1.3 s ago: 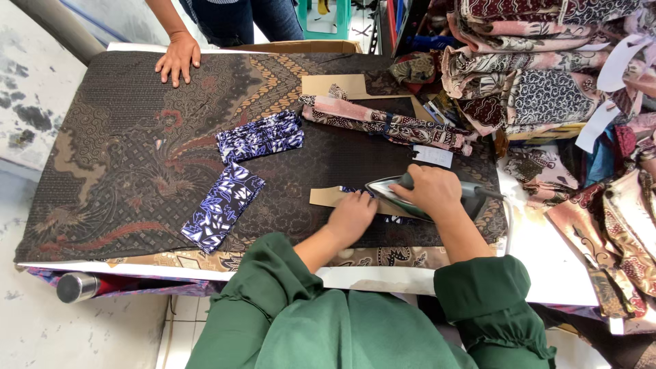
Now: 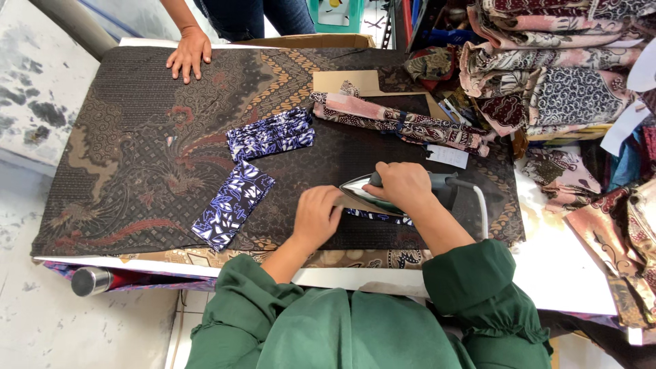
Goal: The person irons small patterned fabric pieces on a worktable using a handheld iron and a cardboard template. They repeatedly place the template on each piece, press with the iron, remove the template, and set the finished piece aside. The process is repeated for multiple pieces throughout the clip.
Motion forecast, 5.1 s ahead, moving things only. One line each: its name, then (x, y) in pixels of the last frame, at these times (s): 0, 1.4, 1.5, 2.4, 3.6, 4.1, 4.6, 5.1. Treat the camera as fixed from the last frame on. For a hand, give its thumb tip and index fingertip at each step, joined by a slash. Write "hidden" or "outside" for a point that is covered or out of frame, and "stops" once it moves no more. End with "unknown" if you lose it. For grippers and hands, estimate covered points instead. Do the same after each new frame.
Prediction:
dark green and silver iron: (400, 193) (601, 225) (601, 225) (601, 225) (465, 244) (452, 235) (421, 229) (393, 221)
long tapered cardboard template: (369, 205) (388, 209) (389, 210) (379, 205) stops
blue and white patterned fabric piece: (377, 212) (390, 211) (392, 210) (392, 203) (397, 203) (390, 202) (389, 200) (385, 197)
left hand: (339, 208)/(340, 193) (359, 214)/(356, 192) (369, 217)/(365, 201) (391, 213)/(400, 197) (394, 211)/(397, 204) (365, 211)/(356, 207) (354, 204)/(351, 195) (342, 195)/(340, 184)
right hand: (365, 188)/(384, 177) (442, 232)/(450, 218) (425, 228)/(428, 214) (417, 219)/(420, 201) (426, 232)/(450, 225) (418, 225)/(439, 216) (385, 221)/(407, 213) (353, 211)/(372, 199)

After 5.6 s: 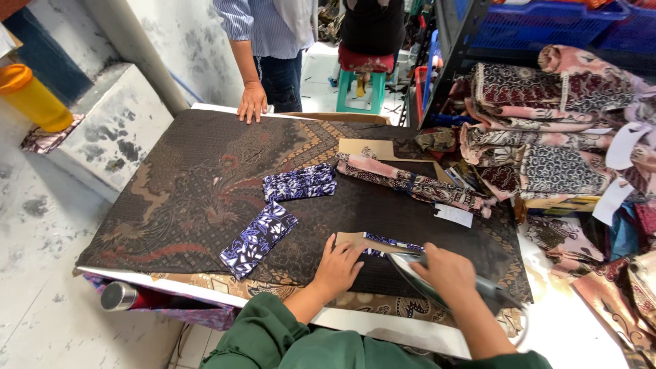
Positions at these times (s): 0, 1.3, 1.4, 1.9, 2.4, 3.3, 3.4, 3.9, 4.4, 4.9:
dark green and silver iron: (447, 281) (593, 277) stops
long tapered cardboard template: (385, 246) (378, 247) (362, 239) (294, 241) (337, 241) (204, 220) stops
blue and white patterned fabric piece: (394, 246) (395, 249) (396, 249) (341, 243) (426, 267) (429, 269) (432, 268) (435, 264) (436, 272) (439, 272)
left hand: (361, 264)/(363, 245) (344, 232)/(340, 227) (323, 222)/(323, 218) (248, 235)/(251, 233) (302, 227)/(305, 224) (403, 242)/(402, 240) (417, 253)/(415, 245) (413, 261)/(418, 251) (407, 274)/(415, 263) (404, 278)/(413, 267)
right hand: (411, 265)/(431, 258) (413, 271)/(423, 247) (413, 272)/(423, 248) (404, 260)/(413, 239) (458, 259)/(460, 258) (458, 268)/(462, 261) (458, 270)/(461, 265) (455, 270)/(453, 263) (460, 286)/(453, 279) (463, 288)/(459, 282)

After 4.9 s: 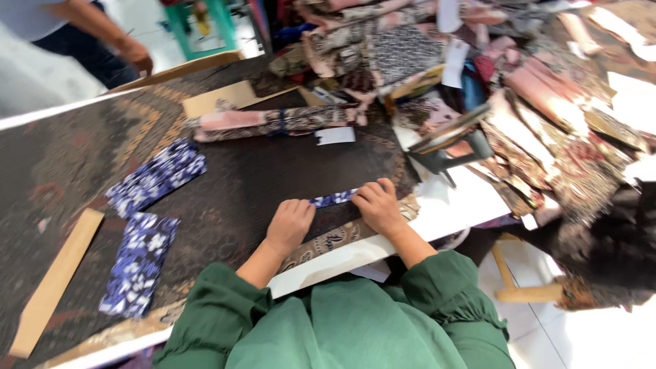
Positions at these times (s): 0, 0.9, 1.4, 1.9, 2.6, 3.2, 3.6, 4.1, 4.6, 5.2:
dark green and silver iron: (451, 141) (438, 139) (369, 184) (336, 190) (308, 193) (349, 155) (379, 142) (372, 142) stops
blue and white patterned fabric piece: (334, 198) (321, 201) (314, 197) (294, 205) (305, 201) (315, 199) (315, 199) (269, 185) (145, 167) (154, 166)
left hand: (307, 219)/(311, 205) (324, 221)/(338, 198) (300, 219)/(309, 197) (274, 222)/(279, 212) (260, 221)/(257, 208) (279, 231)/(280, 214) (280, 213)/(279, 206) (239, 190)/(231, 188) (133, 193)/(116, 186) (185, 164)/(168, 138)
right hand: (359, 201)/(354, 198) (449, 146)/(462, 140) (351, 193)/(367, 177) (321, 201)/(337, 184) (291, 205)/(304, 187) (341, 146)/(357, 142) (418, 140)/(409, 137) (408, 172)/(427, 163) (402, 176)/(420, 165) (390, 178)/(407, 164)

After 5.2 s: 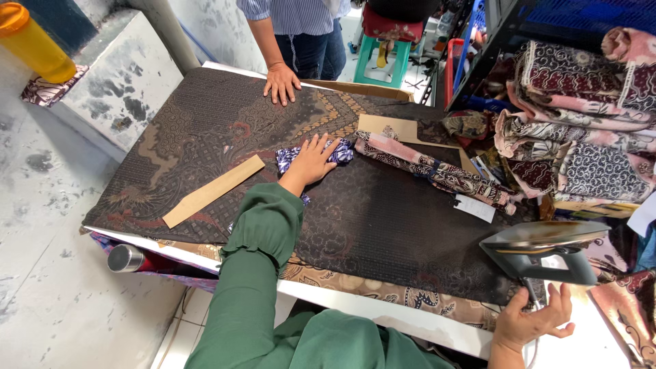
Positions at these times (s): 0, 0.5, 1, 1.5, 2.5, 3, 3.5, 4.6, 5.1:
long tapered cardboard template: (214, 191) (214, 191) (214, 191) (214, 191) (251, 170) (388, 238) (385, 234) stops
blue and white patterned fabric piece: (272, 211) (267, 211) (264, 215) (360, 263) (401, 238) (406, 237) (404, 242) stops
left hand: (336, 164)/(338, 139) (273, 198)/(261, 197) (269, 198)/(265, 178) (359, 243)/(367, 239) (226, 181)/(227, 179) (382, 225)/(384, 217) (400, 228)/(400, 224) (378, 243)/(386, 228) (387, 256)/(382, 235)
right hand: (522, 289)/(552, 288) (527, 292)/(556, 291) (538, 313)/(561, 304) (405, 285)/(436, 250) (397, 266)/(407, 235) (410, 278)/(423, 251) (408, 268)/(420, 245) (424, 258)/(426, 239) (414, 268)/(427, 239)

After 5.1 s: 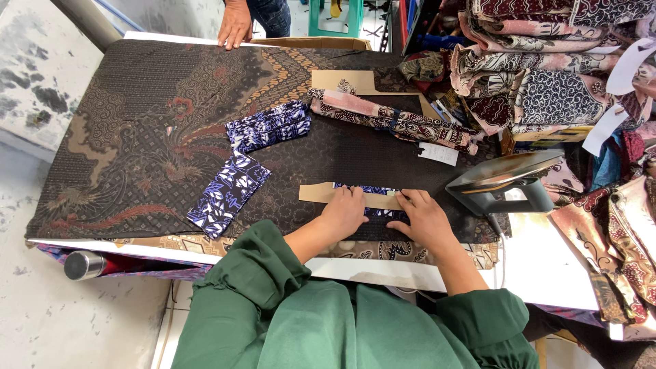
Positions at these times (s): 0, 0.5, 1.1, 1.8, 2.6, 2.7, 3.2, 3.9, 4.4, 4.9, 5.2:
dark green and silver iron: (503, 183) (503, 183) (503, 183) (484, 171) (407, 220) (402, 219) (404, 209) (382, 204) (408, 217) (381, 213) (431, 218)
long tapered cardboard template: (356, 198) (358, 198) (357, 198) (360, 198) (360, 201) (357, 200) (354, 199) (339, 196) (356, 199) (347, 198) (360, 198)
left hand: (363, 218)/(355, 198) (376, 212)/(366, 192) (373, 209)/(392, 200) (371, 208)/(392, 204) (359, 217)/(362, 186) (353, 213)/(355, 189) (350, 205)/(344, 195) (335, 204)/(329, 177) (338, 204)/(337, 195) (335, 193)/(336, 193) (340, 204)/(338, 191)
right hand: (390, 225)/(399, 194) (396, 212)/(401, 198) (402, 208)/(402, 198) (493, 180)/(508, 175) (391, 196)/(414, 198) (387, 196)/(410, 198) (376, 193)/(400, 191) (352, 195)/(376, 188) (378, 215)/(401, 204) (350, 214)/(371, 204) (399, 209)/(422, 205)

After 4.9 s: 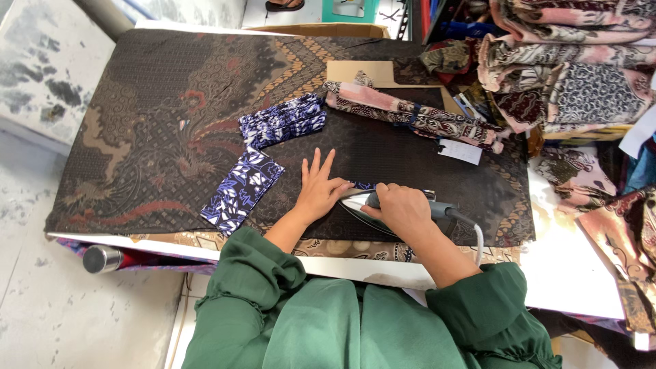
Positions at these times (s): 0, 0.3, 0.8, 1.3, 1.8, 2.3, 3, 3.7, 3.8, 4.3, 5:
dark green and silver iron: (398, 210) (450, 215) (600, 209) (602, 219) (602, 219) (602, 219) (602, 219) (602, 219) (602, 219) (602, 219) (520, 228)
long tapered cardboard template: (361, 192) (373, 192) (377, 192) (363, 192) (243, 178) (216, 183) stops
blue and white patterned fabric piece: (381, 190) (386, 193) (387, 194) (379, 193) (389, 192) (389, 188) (399, 201) (402, 204) (402, 205) (386, 199) (379, 200)
left hand: (348, 187)/(349, 186) (353, 198)/(351, 184) (339, 181)/(333, 162) (330, 192)/(324, 181) (201, 183)/(201, 175) (347, 169)/(348, 167) (367, 207)/(376, 198) (366, 212)/(372, 203) (367, 213)/(373, 204) (380, 220)/(404, 200) (373, 216)/(398, 203)
right hand: (364, 209)/(386, 199) (415, 204)/(438, 200) (633, 218)/(624, 216) (395, 218)/(406, 190) (403, 222)/(416, 193) (423, 186)/(425, 179) (424, 208)/(420, 205) (431, 217)/(424, 210) (432, 218)/(424, 210) (459, 225)/(460, 206) (478, 207)/(503, 206)

